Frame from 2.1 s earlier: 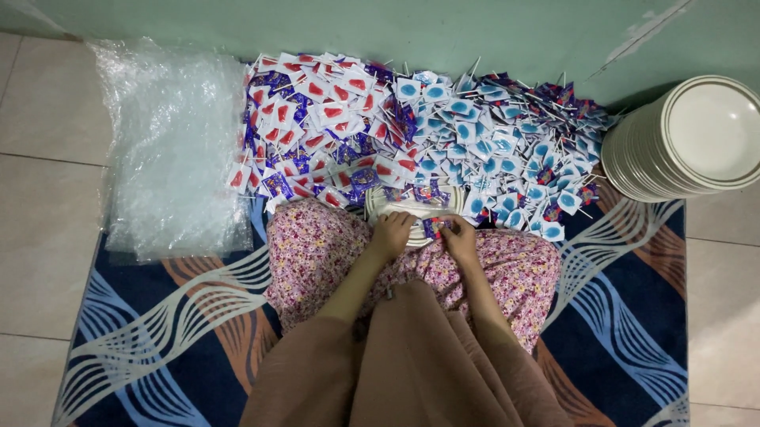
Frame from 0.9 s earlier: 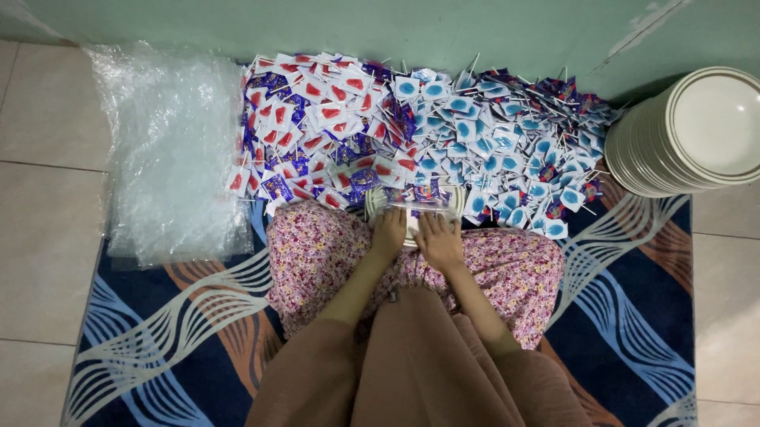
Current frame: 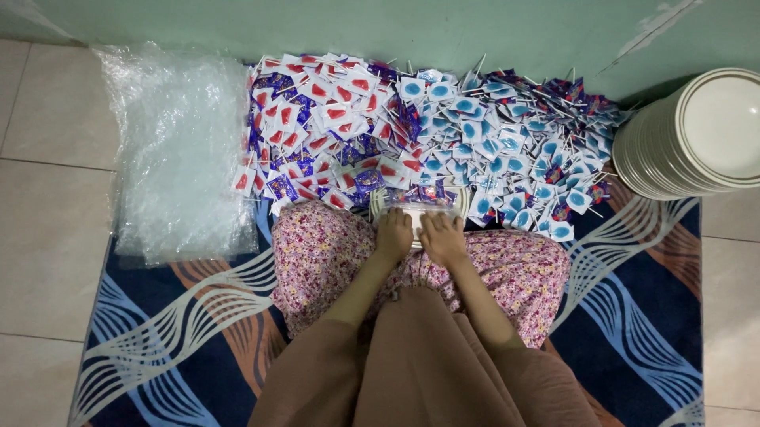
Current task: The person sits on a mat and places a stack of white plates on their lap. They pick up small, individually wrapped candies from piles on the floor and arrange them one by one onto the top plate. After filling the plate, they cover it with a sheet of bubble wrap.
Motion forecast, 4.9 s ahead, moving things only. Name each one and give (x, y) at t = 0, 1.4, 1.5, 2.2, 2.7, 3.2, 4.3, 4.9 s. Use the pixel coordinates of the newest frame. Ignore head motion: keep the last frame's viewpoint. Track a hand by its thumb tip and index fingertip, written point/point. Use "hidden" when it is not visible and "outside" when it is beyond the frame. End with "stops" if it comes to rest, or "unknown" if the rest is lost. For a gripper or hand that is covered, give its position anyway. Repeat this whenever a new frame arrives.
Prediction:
bunch of wrapped lollipops: hidden hidden (480, 150) (430, 227) (430, 223) (421, 227) (425, 216) (424, 206)
right hand: (419, 232)/(421, 217) (470, 149)/(473, 145) (478, 149)/(481, 145) (438, 226)/(439, 238) (442, 222)/(442, 223) (431, 234)/(433, 228) (420, 241)/(426, 227) (421, 232)/(433, 219)

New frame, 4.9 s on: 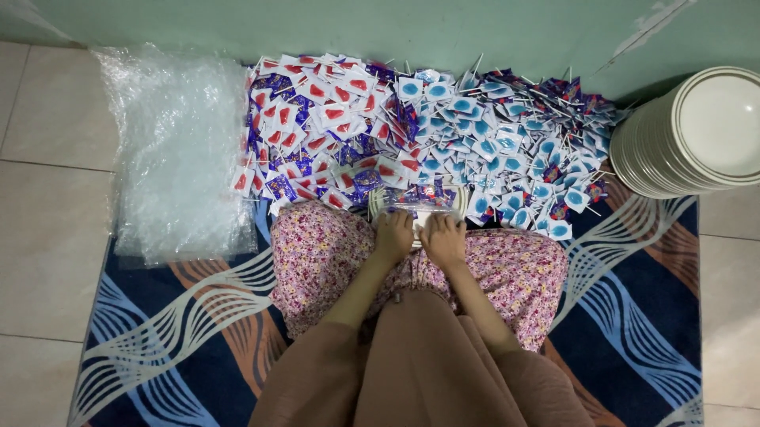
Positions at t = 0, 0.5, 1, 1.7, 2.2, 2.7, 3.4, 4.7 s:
bunch of wrapped lollipops: hidden hidden hidden (490, 199) (492, 208) (417, 225) (415, 218) (415, 210)
right hand: (420, 231)/(432, 218) (428, 227)/(431, 223) (464, 202)/(471, 180) (501, 202)/(507, 194) (509, 200)/(514, 194) (424, 242)/(420, 239) (420, 239)/(413, 229) (419, 231)/(413, 218)

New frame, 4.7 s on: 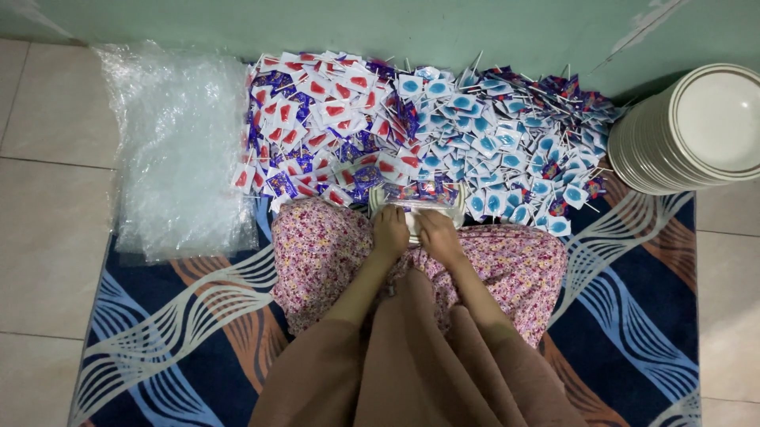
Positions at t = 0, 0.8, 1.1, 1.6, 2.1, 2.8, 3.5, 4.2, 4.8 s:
bunch of wrapped lollipops: hidden hidden (481, 197) (451, 224) (423, 224) (430, 224) (428, 217) (423, 202) hidden
left hand: (404, 221)/(400, 207) (405, 223)/(408, 215) (405, 225)/(407, 217) (413, 224)/(419, 211) (415, 216)/(413, 211) (409, 218)/(411, 211) (413, 222)/(405, 215) (415, 230)/(417, 219) (410, 225)/(418, 215)
right hand: (419, 227)/(413, 215) (463, 217)/(470, 189) (469, 210)/(473, 194) (455, 216)/(463, 204) (434, 223)/(440, 209) (446, 226)/(445, 224) (422, 233)/(429, 221) (418, 230)/(430, 214) (492, 191)/(505, 159)

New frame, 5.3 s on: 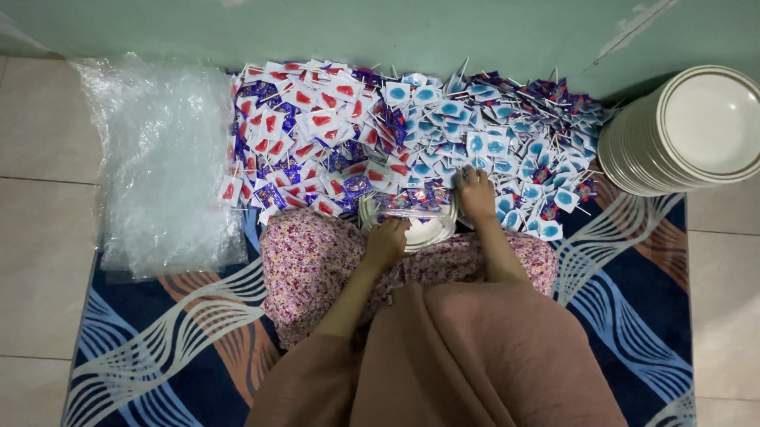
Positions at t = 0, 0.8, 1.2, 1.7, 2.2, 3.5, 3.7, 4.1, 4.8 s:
bunch of wrapped lollipops: hidden (505, 202) (508, 205) (501, 198) (434, 231) (417, 230) (418, 231) (416, 226) (415, 223)
right hand: (457, 187)/(455, 174) (512, 194)/(514, 194) (513, 195)/(516, 199) (506, 193)/(508, 197) (445, 231)/(448, 227) (429, 239)/(430, 230) (426, 238)/(424, 229) (419, 242)/(423, 227) (437, 229)/(436, 221)

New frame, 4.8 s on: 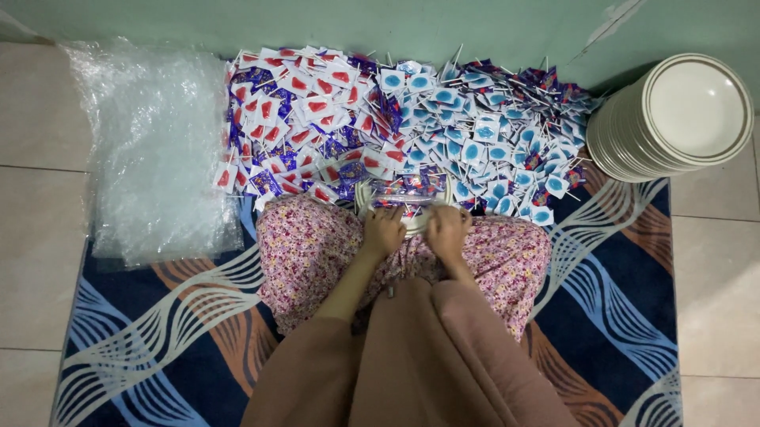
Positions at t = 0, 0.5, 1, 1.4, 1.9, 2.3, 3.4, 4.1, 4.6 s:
bunch of wrapped lollipops: hidden hidden (455, 184) (470, 191) (429, 218) (418, 215) (406, 209) stops
left hand: (402, 226)/(403, 207) (399, 223)/(402, 211) (399, 224)/(404, 213) (399, 223)/(404, 213) (409, 222)/(410, 214) (407, 223)/(405, 214) (385, 200)/(385, 200) (395, 221)/(385, 202) (400, 223)/(394, 202)
right hand: (431, 216)/(430, 208) (449, 190)/(447, 158) (463, 191)/(464, 182) (479, 188)/(481, 182) (436, 217)/(442, 221) (426, 223)/(429, 224) (421, 222)/(420, 218) (425, 217)/(425, 207) (415, 217)/(424, 202)

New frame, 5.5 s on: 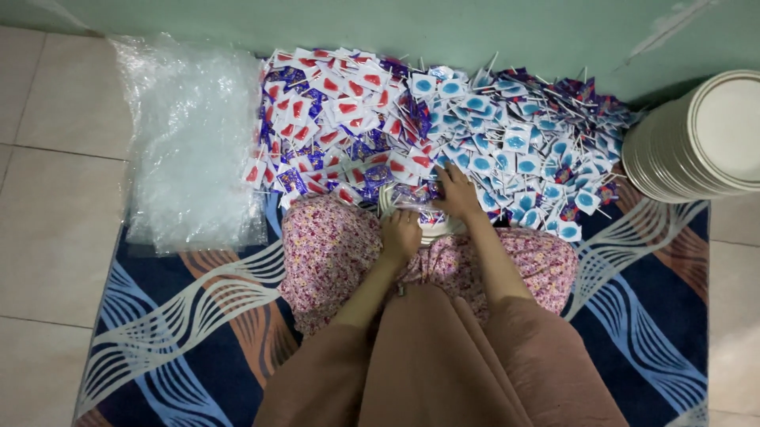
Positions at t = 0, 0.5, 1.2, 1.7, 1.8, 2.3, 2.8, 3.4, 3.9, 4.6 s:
bunch of wrapped lollipops: hidden (445, 173) (463, 200) (449, 217) (446, 218) (447, 219) (437, 224) stops
left hand: (416, 222)/(417, 216) (416, 222)/(417, 217) (424, 226)/(427, 219) (432, 229)/(435, 219) (430, 228)/(433, 225) (408, 220)/(408, 220) (425, 232)/(429, 218) (418, 230)/(418, 216) stops
right hand: (431, 205)/(433, 165) (442, 191)/(440, 178) (470, 208)/(476, 202) (454, 218)/(457, 216) (451, 221)/(452, 220) (483, 212)/(478, 207) (449, 232)/(445, 222) (430, 238)/(435, 225) (425, 239)/(432, 228) (466, 214)/(469, 207)

